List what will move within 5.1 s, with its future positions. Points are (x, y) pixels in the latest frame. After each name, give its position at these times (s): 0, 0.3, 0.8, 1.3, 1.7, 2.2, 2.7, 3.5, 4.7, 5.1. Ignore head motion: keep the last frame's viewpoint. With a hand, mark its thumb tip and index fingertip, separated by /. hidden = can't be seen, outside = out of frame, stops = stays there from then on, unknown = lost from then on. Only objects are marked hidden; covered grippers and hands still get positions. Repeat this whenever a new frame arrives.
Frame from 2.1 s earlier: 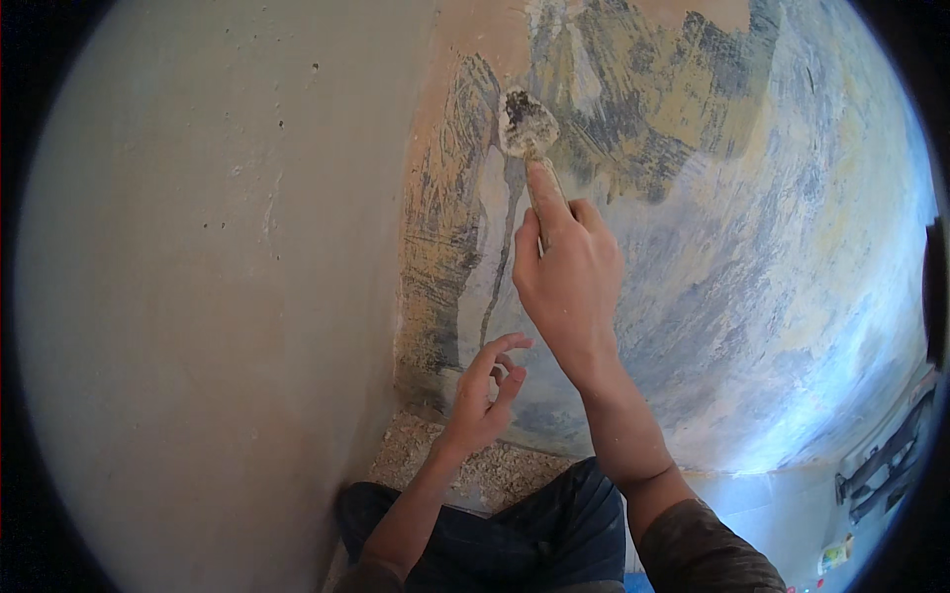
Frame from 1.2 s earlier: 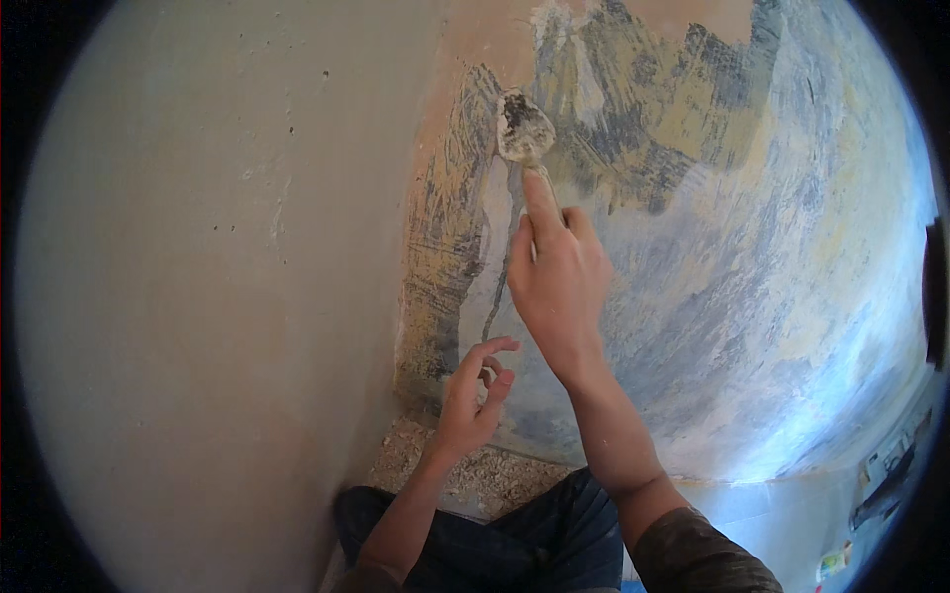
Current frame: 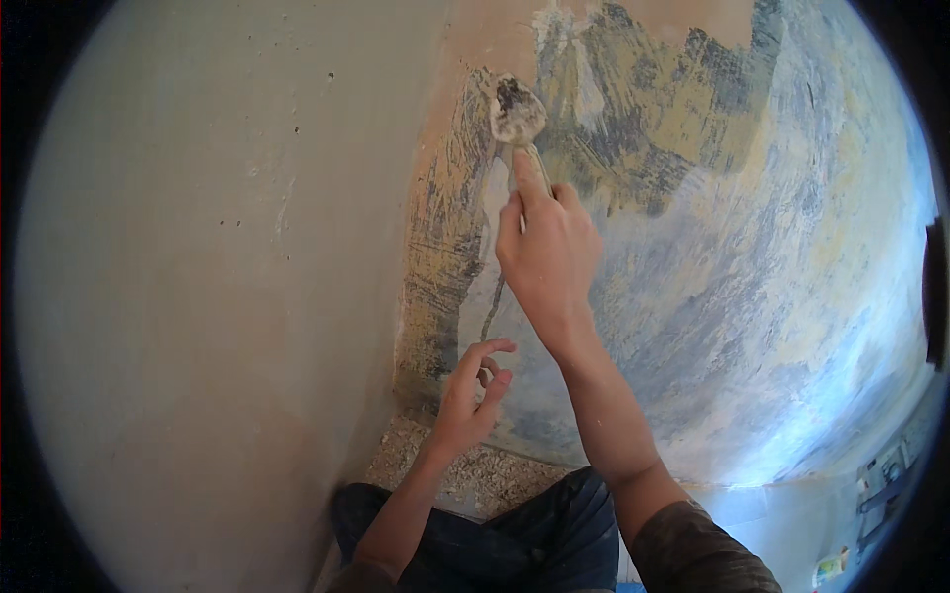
plaster-crusted pointed trowel: (522, 142) (519, 148) (523, 148) (513, 122) (501, 112) (519, 136) (524, 152) (521, 135) (512, 117) (520, 117)
right hand: (514, 201)/(523, 152) (522, 201)/(520, 157) (526, 201)/(524, 158) (504, 178)/(510, 135) (503, 161)/(502, 125) (523, 192)/(523, 149) (520, 207)/(526, 162) (512, 191)/(519, 145) (518, 169)/(517, 129) (531, 165)/(524, 128)

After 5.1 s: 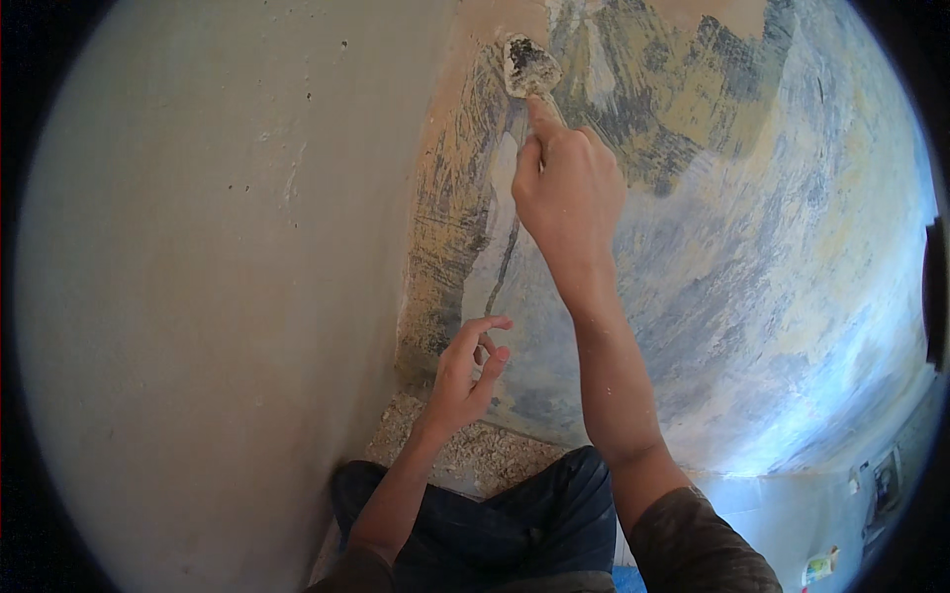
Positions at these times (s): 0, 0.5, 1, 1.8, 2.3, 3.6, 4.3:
plaster-crusted pointed trowel: (536, 95) (543, 100) (528, 79) (553, 150) (543, 127) (541, 106) (537, 84)
right hand: (545, 143)/(539, 106) (545, 143)/(543, 106) (541, 130)/(536, 93) (538, 217)/(553, 165) (530, 184)/(539, 137) (532, 151)/(537, 118) (513, 131)/(524, 96)

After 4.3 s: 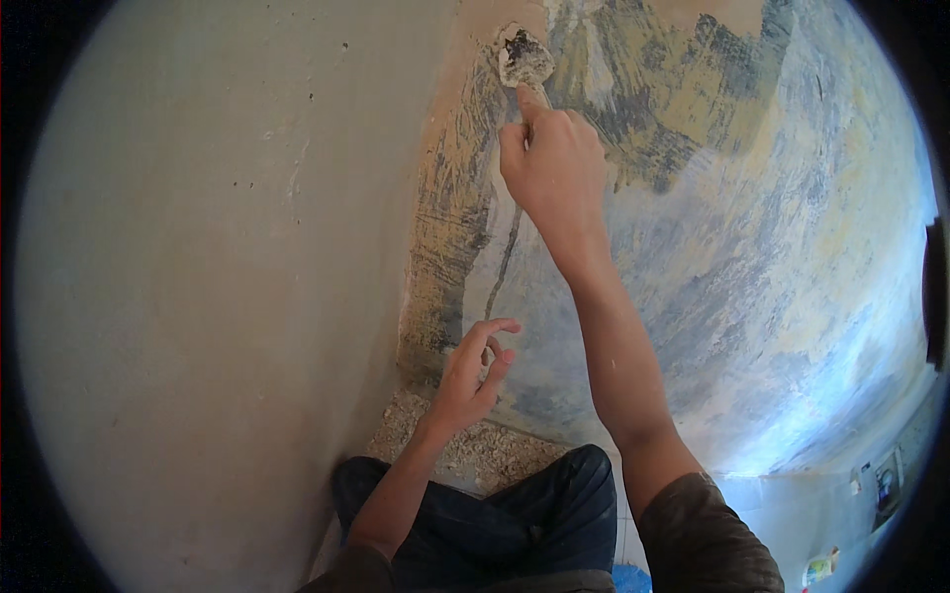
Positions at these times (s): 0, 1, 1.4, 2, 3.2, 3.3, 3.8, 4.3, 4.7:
plaster-crusted pointed trowel: (528, 83) (560, 136) (551, 124) (545, 109) (556, 100) (546, 84) (540, 76) (545, 99) (546, 81)
right hand: (506, 129)/(517, 95) (567, 195)/(566, 151) (552, 177)/(553, 137) (534, 168)/(542, 124) (550, 145)/(550, 110) (543, 135)/(544, 99) (537, 128)/(538, 96) (535, 137)/(538, 107) (532, 117)/(535, 95)

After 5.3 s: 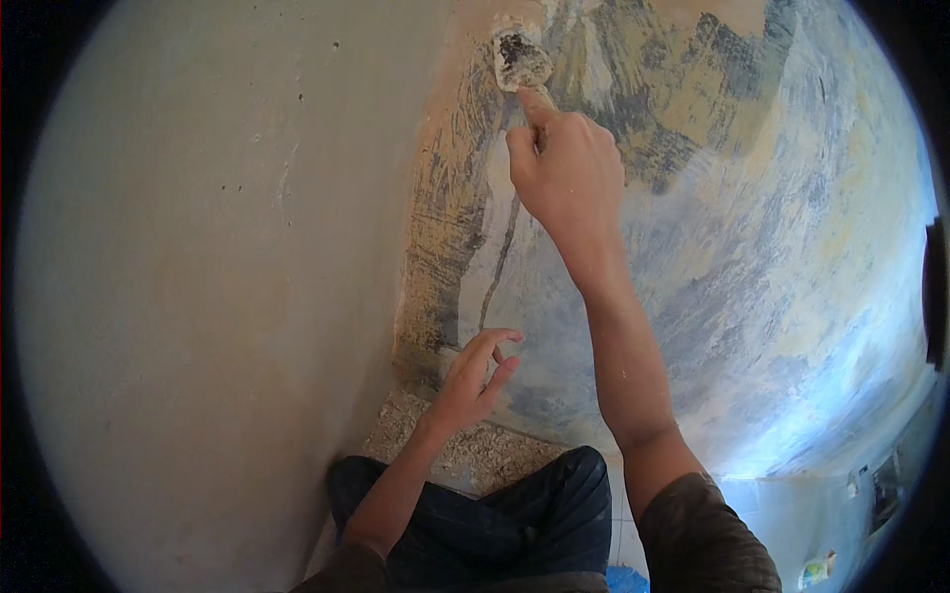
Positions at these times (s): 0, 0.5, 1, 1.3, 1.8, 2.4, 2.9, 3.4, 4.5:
plaster-crusted pointed trowel: (527, 86) (522, 66) (534, 74) (561, 93) (556, 69) (559, 60) (564, 103) (553, 76) (541, 63)
right hand: (517, 128)/(520, 100) (520, 110)/(523, 78) (536, 120)/(537, 84) (560, 136)/(556, 105) (560, 108)/(557, 83) (566, 102)/(559, 80) (561, 142)/(556, 115) (541, 120)/(543, 93) (544, 101)/(541, 86)

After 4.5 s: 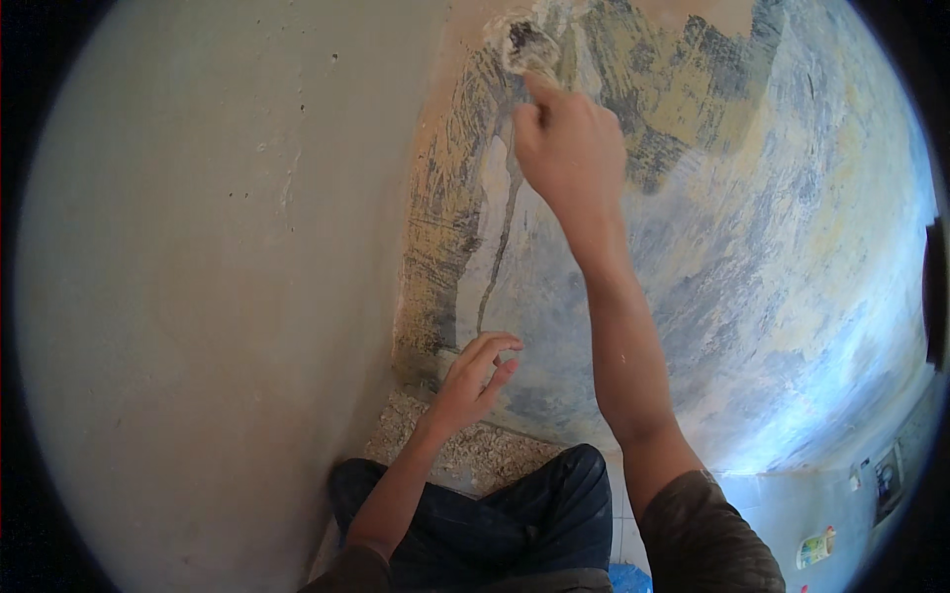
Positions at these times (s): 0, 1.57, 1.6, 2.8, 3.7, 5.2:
plaster-crusted pointed trowel: (534, 71) (521, 112) (521, 132) (436, 388) (453, 386) (459, 110)
left hand: (516, 361)/(519, 345) (495, 348)/(500, 339) (489, 344)/(495, 335) (476, 417)/(468, 419) (485, 403)/(482, 408) (462, 110)/(440, 119)
right hand: (537, 109)/(535, 93) (530, 190)/(524, 139) (536, 219)/(529, 167) (475, 445)/(485, 412) (461, 450)/(471, 438) (551, 374)/(577, 351)

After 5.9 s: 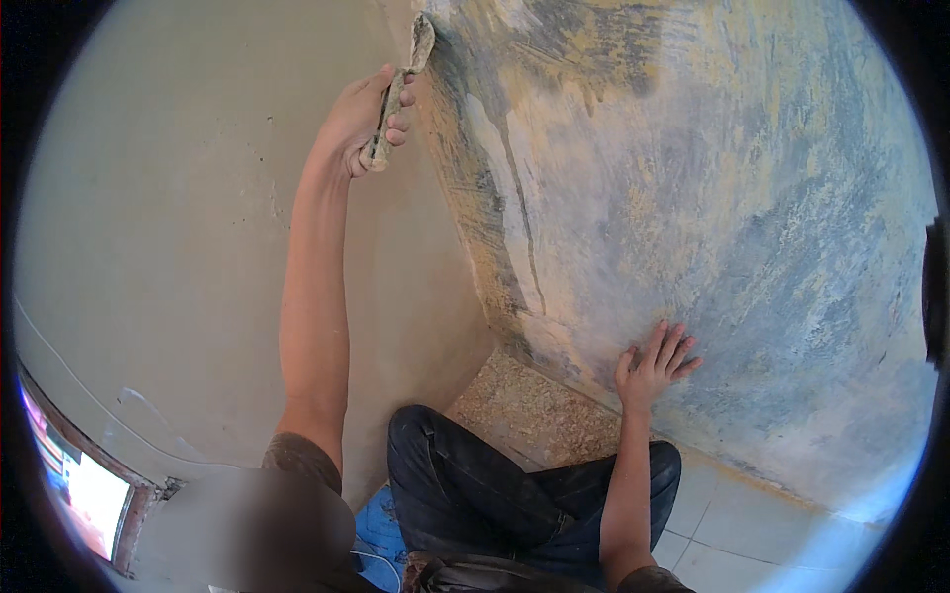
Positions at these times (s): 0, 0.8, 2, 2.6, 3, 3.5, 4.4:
plaster-crusted pointed trowel: (405, 77) (401, 91) (425, 52) (424, 51) (422, 45) (426, 49) (416, 38)
left hand: (388, 68)/(410, 83) (388, 86)/(409, 95) (426, 45)/(429, 66) (428, 44)/(433, 60) (423, 32)/(431, 50) (423, 33)/(434, 48) (415, 24)/(423, 40)

